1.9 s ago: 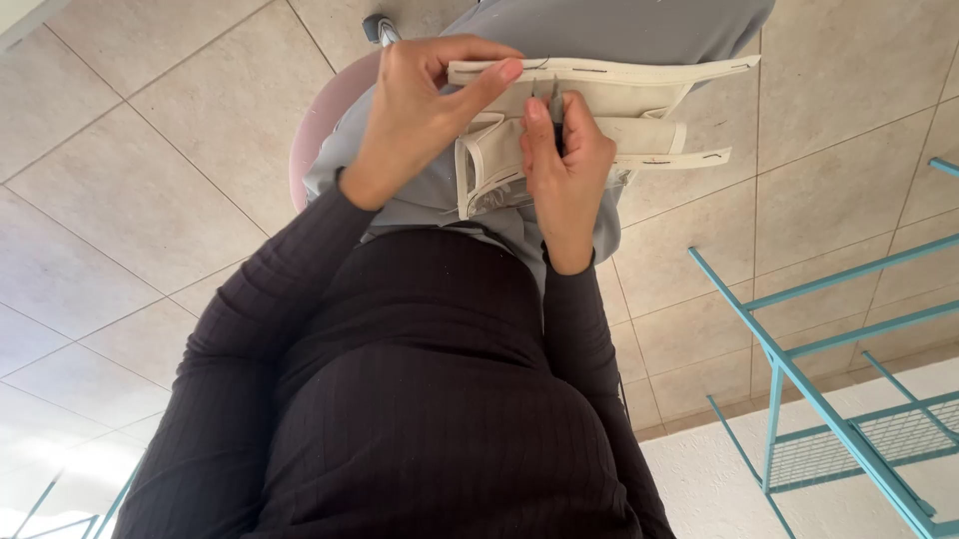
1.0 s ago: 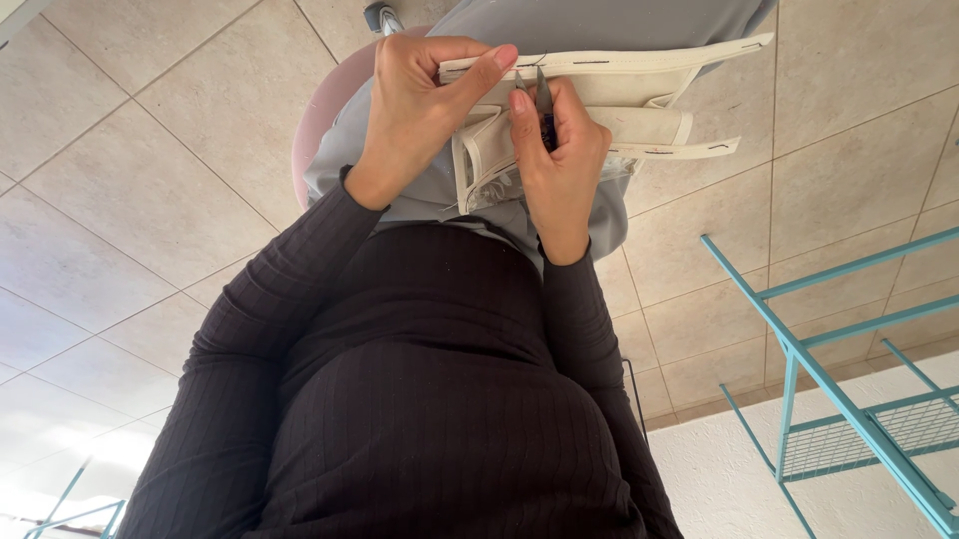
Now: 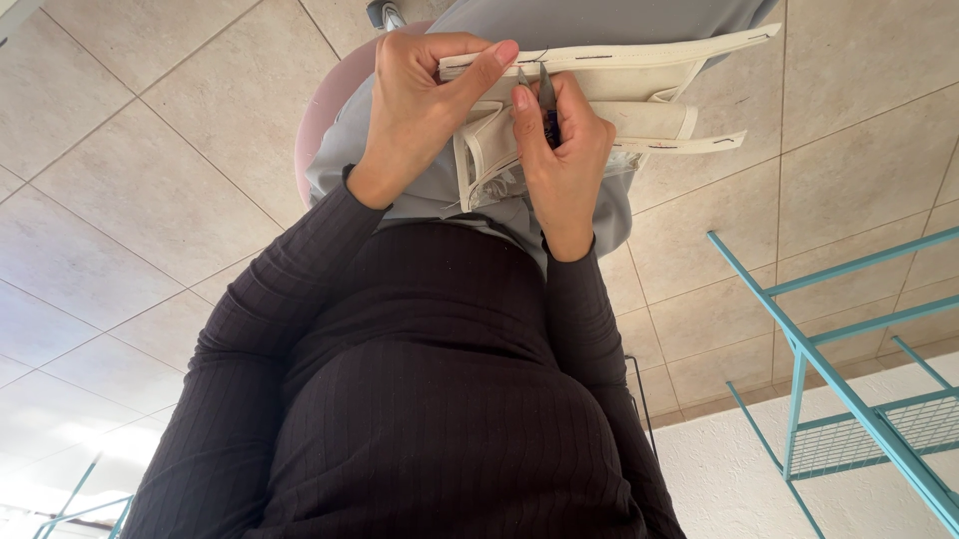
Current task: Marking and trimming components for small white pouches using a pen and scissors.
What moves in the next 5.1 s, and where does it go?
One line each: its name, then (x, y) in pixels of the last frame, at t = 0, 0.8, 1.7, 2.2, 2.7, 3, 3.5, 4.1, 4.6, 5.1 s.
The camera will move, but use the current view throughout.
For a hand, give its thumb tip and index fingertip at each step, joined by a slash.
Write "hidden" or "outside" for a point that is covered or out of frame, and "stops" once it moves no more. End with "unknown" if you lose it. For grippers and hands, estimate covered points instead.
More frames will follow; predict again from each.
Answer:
right hand: (517, 87)/(525, 115) (518, 84)/(527, 116) (531, 79)/(535, 110) (542, 81)/(537, 112) (523, 84)/(528, 116) (520, 82)/(525, 112) (518, 81)/(525, 112) (513, 85)/(525, 112) (513, 82)/(526, 112) (526, 77)/(532, 109)

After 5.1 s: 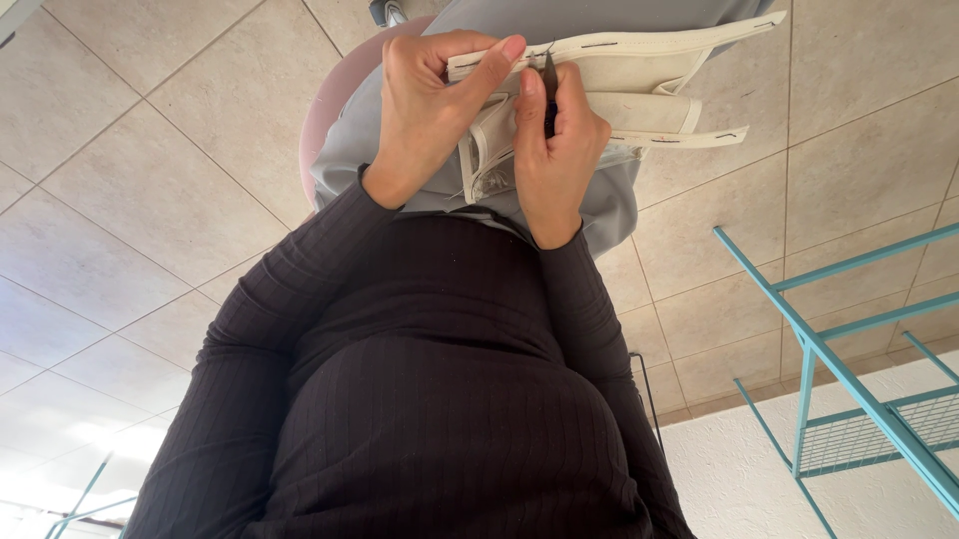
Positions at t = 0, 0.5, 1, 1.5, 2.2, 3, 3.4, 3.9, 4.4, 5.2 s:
dark thread snips: (550, 97) (552, 96) (595, 117) (561, 97) (564, 100) (563, 101) (565, 98) (565, 98) (571, 98) (583, 93)
right hand: (526, 72)/(533, 104) (536, 72)/(533, 101) (579, 94)/(563, 122) (540, 77)/(531, 114) (546, 76)/(536, 113) (542, 79)/(540, 119) (543, 73)/(536, 111) (546, 73)/(539, 114) (551, 75)/(542, 114) (571, 72)/(550, 107)

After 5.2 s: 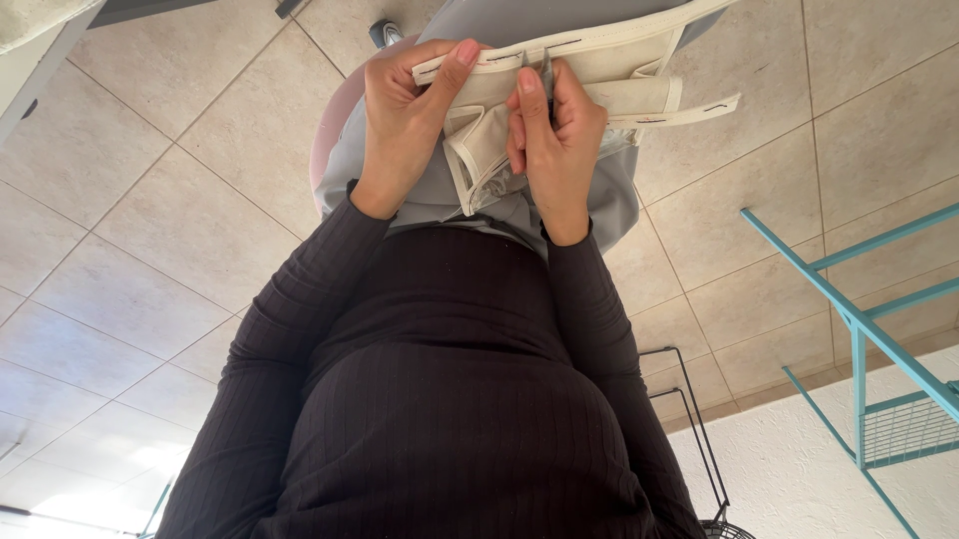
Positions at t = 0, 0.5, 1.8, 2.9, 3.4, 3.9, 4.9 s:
cream fabric pouch: (554, 108) (549, 107) (555, 123) (550, 129) (545, 123) (545, 125) (556, 129)
dark thread snips: (547, 90) (562, 76) hidden (562, 204) stops
metal tweezers: hidden hidden hidden (628, 80) (633, 84) (637, 86) (676, 60)
left hand: (469, 53)/(489, 56) (477, 60)/(491, 58) (498, 70)/(506, 63) (513, 66)/(521, 55) (517, 53)/(525, 43) (513, 54)/(521, 44) (590, 85)/(624, 10)
right hand: (529, 72)/(515, 108) (507, 65)/(531, 55) (528, 256)/(524, 221) (587, 80)/(612, 62) (592, 75)/(615, 68) (594, 79)/(618, 68) (645, 58)/(678, 51)

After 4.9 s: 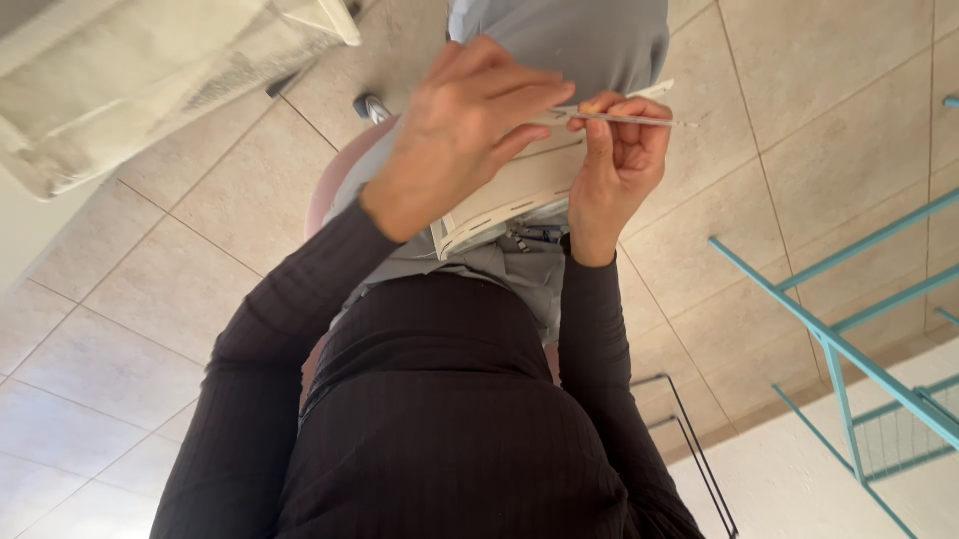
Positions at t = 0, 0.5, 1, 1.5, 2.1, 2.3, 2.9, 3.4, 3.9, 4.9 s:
cream fabric pouch: (524, 177) (518, 184) (518, 184) (518, 184) (500, 162) (494, 160) (490, 159) stops
metal tweezers: (617, 117) (676, 143) (756, 162) (598, 155) (516, 141) (522, 132) (541, 134) (536, 126) (543, 122) (533, 124)
left hand: (547, 142)/(566, 88) (608, 8)/outside outside (469, 92)/(465, 84) (440, 116)/(458, 117) (439, 113)/(457, 114) (440, 113)/(460, 115) (440, 112)/(459, 108) stops
right hand: (593, 116)/(618, 110) (670, 133)/(669, 128) (768, 144)/(748, 139) (560, 147)/(573, 129) (485, 130)/(495, 121) (496, 123)/(505, 115) (511, 127)/(524, 114) (507, 120)/(520, 110) (514, 114)/(527, 108) (503, 118)/(517, 111)

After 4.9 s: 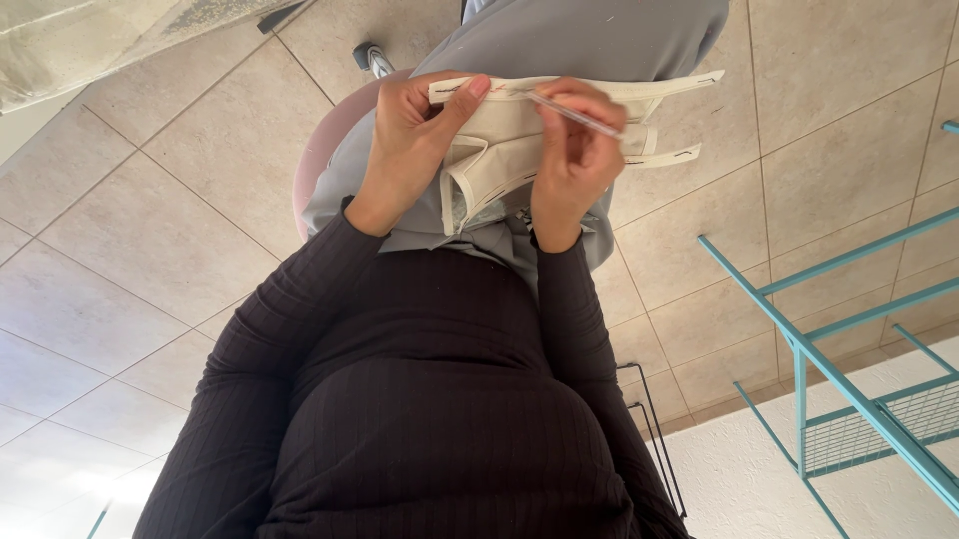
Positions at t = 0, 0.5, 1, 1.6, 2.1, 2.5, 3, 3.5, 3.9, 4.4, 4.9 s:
metal tweezers: (577, 115) (566, 115) (561, 118) (561, 109) (570, 110) (581, 109) (585, 145) (607, 119) (588, 144) (531, 102) (550, 93)
left hand: (481, 85)/(500, 86) (482, 82)/(502, 90) (479, 82)/(498, 89) (482, 82)/(501, 86) (482, 78)/(503, 84) (487, 79)/(508, 84) (495, 73)/(518, 80) (491, 79)/(515, 88) (529, 143)/(536, 106) (450, 69)/(453, 58) (459, 65)/(461, 55)
right hand: (544, 104)/(562, 99) (540, 104)/(553, 99) (530, 106)/(545, 97) (526, 103)/(542, 90) (538, 100)/(552, 94) (545, 101)/(562, 97) (546, 137)/(567, 133) (573, 107)/(591, 101) (558, 135)/(584, 128) (498, 93)/(507, 81) (516, 85)/(526, 77)

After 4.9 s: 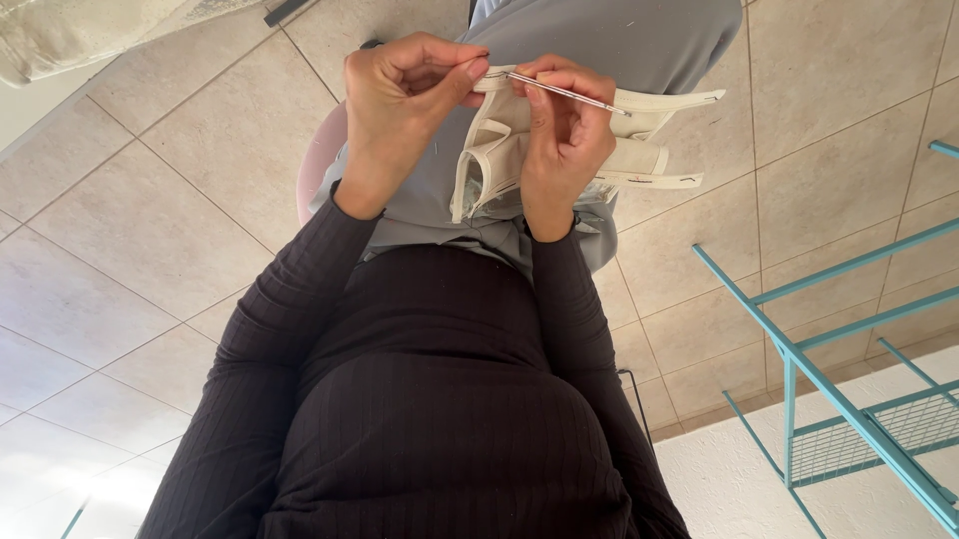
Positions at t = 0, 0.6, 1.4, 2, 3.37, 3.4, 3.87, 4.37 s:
cream fabric pouch: (551, 144) (551, 145) (554, 141) (552, 143) (546, 142) (546, 142) (546, 136) (527, 172)
metal tweezers: (566, 93) (551, 98) (556, 103) (587, 99) (594, 114) (594, 114) (605, 102) (578, 137)
left hand: (479, 62)/(481, 53) (476, 66)/(482, 54) (476, 48)/(466, 58) (482, 60)/(470, 68) (464, 54)/(458, 62) (464, 54)/(458, 62) (495, 29)/(491, 28) outside
right hand: (534, 84)/(544, 76) (517, 89)/(529, 80) (527, 91)/(540, 83) (556, 90)/(573, 83) (562, 99)/(569, 95) (564, 99)/(572, 95) (573, 96)/(590, 86) (546, 131)/(560, 121)

